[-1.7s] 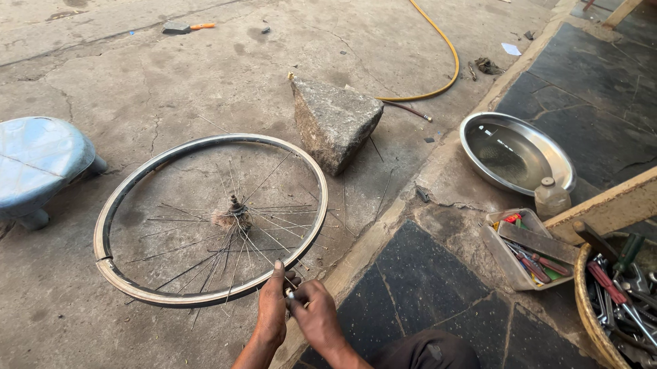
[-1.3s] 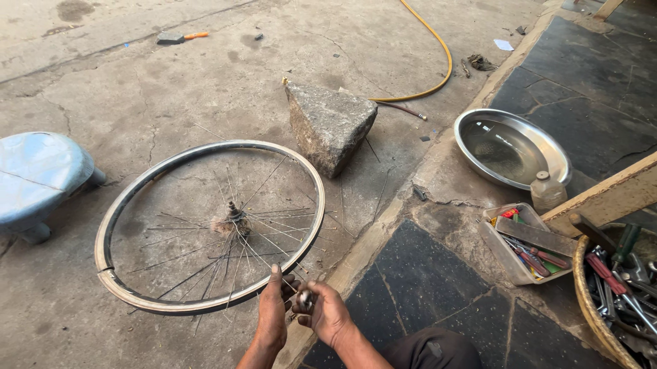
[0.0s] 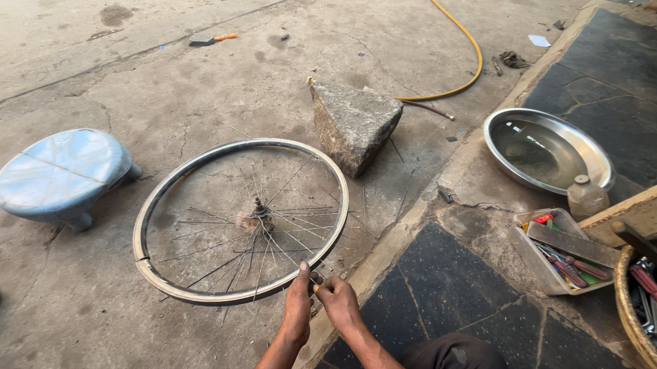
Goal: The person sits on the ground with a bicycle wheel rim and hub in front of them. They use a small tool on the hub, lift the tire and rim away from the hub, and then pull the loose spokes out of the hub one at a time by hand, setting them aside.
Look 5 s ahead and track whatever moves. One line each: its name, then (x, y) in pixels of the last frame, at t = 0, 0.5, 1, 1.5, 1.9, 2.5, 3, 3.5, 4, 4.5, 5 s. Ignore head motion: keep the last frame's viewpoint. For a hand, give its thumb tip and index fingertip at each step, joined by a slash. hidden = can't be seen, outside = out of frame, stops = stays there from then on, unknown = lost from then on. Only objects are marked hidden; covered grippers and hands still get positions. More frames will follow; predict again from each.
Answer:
bicycle wheel with hub and loose spokes: (244, 220) (242, 219) (236, 219) (230, 218) (231, 218) (250, 212) (253, 218) (261, 220) (254, 205) (251, 201) (248, 199)
round metal spoke wrench: (317, 287) (317, 301) (317, 316) hidden hidden hidden hidden hidden (332, 287) (333, 283) (333, 278)
left hand: (301, 265)/(320, 279) (297, 265)/(316, 278) (290, 268)/(310, 280) (287, 267)/(307, 280) (290, 266)/(308, 279) (308, 259)/(326, 276) (311, 259)/(330, 277) (315, 257)/(331, 273) (303, 248)/(320, 260) (298, 243)/(321, 255) (295, 243)/(315, 251)
right hand: (315, 285)/(319, 295) (313, 282)/(312, 298) (309, 290)/(302, 302) (308, 291)/(301, 301) (303, 287)/(311, 295) (322, 280)/(319, 293) (327, 278)/(322, 292) (323, 279)/(331, 283) (320, 264)/(320, 278) (323, 259)/(318, 273) (328, 251)/(319, 265)

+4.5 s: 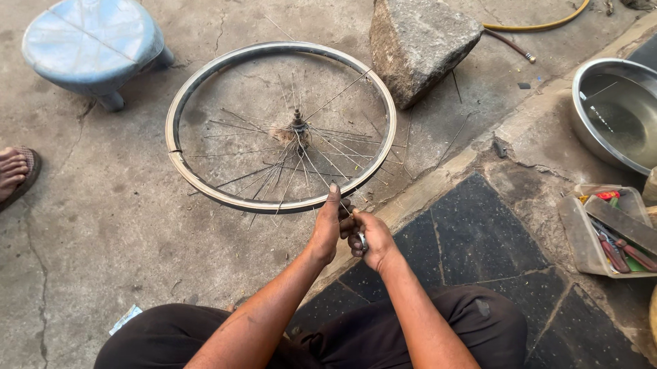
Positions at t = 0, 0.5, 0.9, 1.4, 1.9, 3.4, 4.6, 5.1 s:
bicycle wheel with hub and loose spokes: (282, 126) (279, 123) (281, 123) (284, 128) (281, 130) (286, 137) (289, 131) (286, 139)
round metal spoke wrench: (361, 241) (363, 236) (371, 230) (380, 222) (388, 215) (358, 218) (359, 202) (352, 215)
left hand: (331, 188)/(353, 206) (328, 188)/(346, 200) (331, 190)/(350, 203) (331, 188)/(348, 199) (342, 197)/(344, 207) (339, 213)/(340, 218) (347, 207)/(358, 190) (344, 218)/(344, 208)
right hand: (356, 211)/(346, 226) (363, 204)/(350, 218) (347, 215)/(350, 223) (348, 216)/(355, 224) (384, 195)/(379, 197) (359, 217)/(359, 208) (356, 206)/(365, 180) (361, 205)/(349, 228)

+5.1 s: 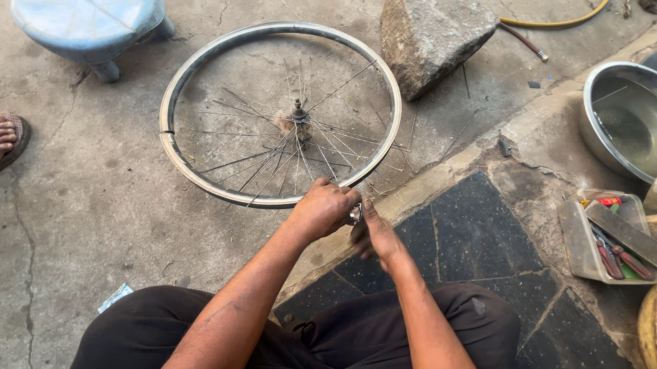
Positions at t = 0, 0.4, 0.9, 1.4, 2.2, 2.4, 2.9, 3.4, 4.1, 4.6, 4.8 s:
bicycle wheel with hub and loose spokes: (282, 114) (286, 115) (281, 118) (289, 116) (287, 125) stops
round metal spoke wrench: (357, 212) (361, 215) (353, 218) (354, 212) (384, 204) (382, 204) (394, 204) (387, 206) (365, 220) (375, 222) (380, 219)
left hand: (348, 215)/(348, 204) (350, 214)/(353, 204) (345, 212)/(349, 203) (344, 207)/(361, 189) (336, 211)/(343, 195) (338, 210)/(344, 196) (338, 215)/(335, 205) (340, 232)/(328, 225) stops
right hand: (370, 200)/(352, 228) (372, 200)/(356, 244) (359, 207)/(355, 229) (353, 216)/(360, 212) (384, 200)/(384, 189) (383, 199)/(382, 189) (401, 191)/(397, 186) (385, 201)/(385, 193) (366, 207)/(361, 205) (375, 218)/(370, 211) (380, 214)/(377, 203)

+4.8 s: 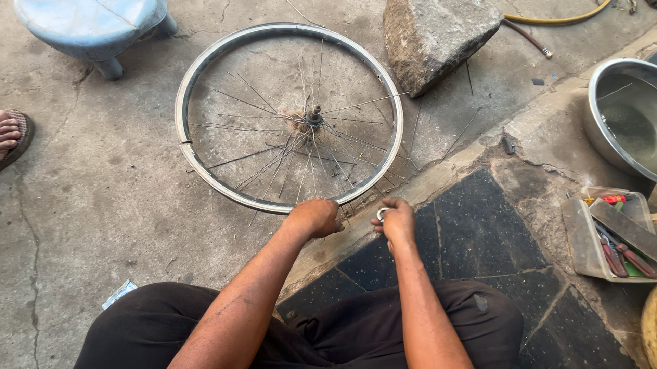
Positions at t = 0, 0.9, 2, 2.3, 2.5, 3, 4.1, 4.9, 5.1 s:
bicycle wheel with hub and loose spokes: (289, 118) (293, 119) (346, 313) (341, 333) (320, 311) (290, 230) (299, 164) (297, 166) (293, 167)
round metal spoke wrench: (384, 214) hidden hidden hidden hidden (464, 329) (394, 269) (398, 280) (399, 282)
left hand: (341, 229)/(329, 217) (346, 230)/(332, 222) outside outside outside (371, 308)/(388, 307) (376, 245)/(390, 255) (389, 260)/(392, 271) (395, 269)/(391, 277)
right hand: (385, 209)/(381, 198) (364, 195)/(361, 204) outside outside outside (475, 300)/(464, 302) (403, 266)/(405, 257) (405, 275)/(407, 267) (410, 275)/(412, 268)

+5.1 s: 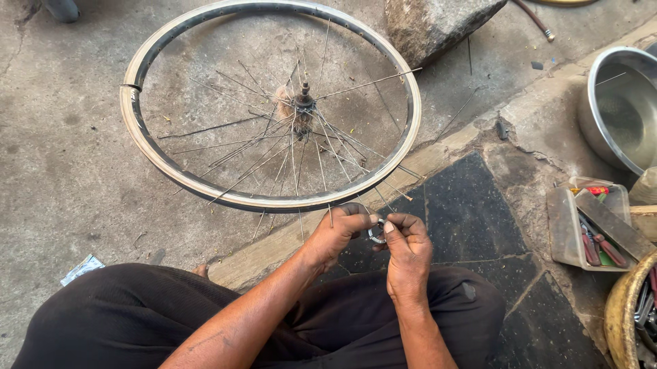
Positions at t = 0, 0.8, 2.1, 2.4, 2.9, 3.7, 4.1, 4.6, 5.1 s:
bicycle wheel with hub and loose spokes: (272, 105) (271, 107) (278, 107) (282, 105) (281, 107) (274, 114) (280, 116) (290, 112) (308, 101)
left hand: (374, 218)/(370, 227) (373, 216)/(371, 225) (369, 208)/(385, 219) (369, 207)/(385, 216) (369, 223)/(377, 227) (374, 225)/(373, 234) (373, 226)/(380, 231) (376, 223)/(388, 223) (372, 203)/(391, 205)
right hand: (388, 224)/(391, 218) (377, 230)/(362, 243) (382, 229)/(376, 239) (359, 237)/(372, 241) (359, 237)/(373, 229) (391, 228)/(364, 238) (395, 230)/(365, 270) (394, 227)/(373, 253) (369, 225)/(374, 232)

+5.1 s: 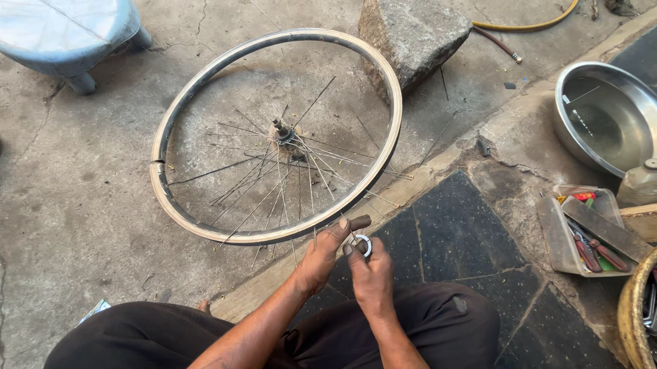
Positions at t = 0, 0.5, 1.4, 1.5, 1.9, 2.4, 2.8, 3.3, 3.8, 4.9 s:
bicycle wheel with hub and loose spokes: (278, 135) (241, 154) (248, 161) (248, 162) (245, 167) (245, 188) (236, 200) (234, 193) (249, 190) (248, 198)
round metal spoke wrench: (360, 246) (362, 249) (369, 244) (368, 246) (364, 257) (365, 278) (359, 287) (355, 279) (358, 284) (346, 289)
left hand: (344, 223)/(368, 224) (334, 238)/(353, 250) (325, 251)/(337, 265) (323, 251)/(334, 266) (314, 254)/(323, 268) (314, 266)/(326, 280) (331, 315)/(314, 279) (346, 319)/(342, 270) (347, 291)/(349, 272) (334, 298)/(339, 287)
right hand: (347, 245)/(354, 252) (351, 246)/(353, 245) (367, 246)/(362, 231) (366, 248)/(360, 233) (363, 261)/(357, 247) (365, 284)/(362, 267) (358, 292)/(356, 272) (356, 284)/(353, 264) (355, 288)/(361, 273) (351, 302)/(357, 285)

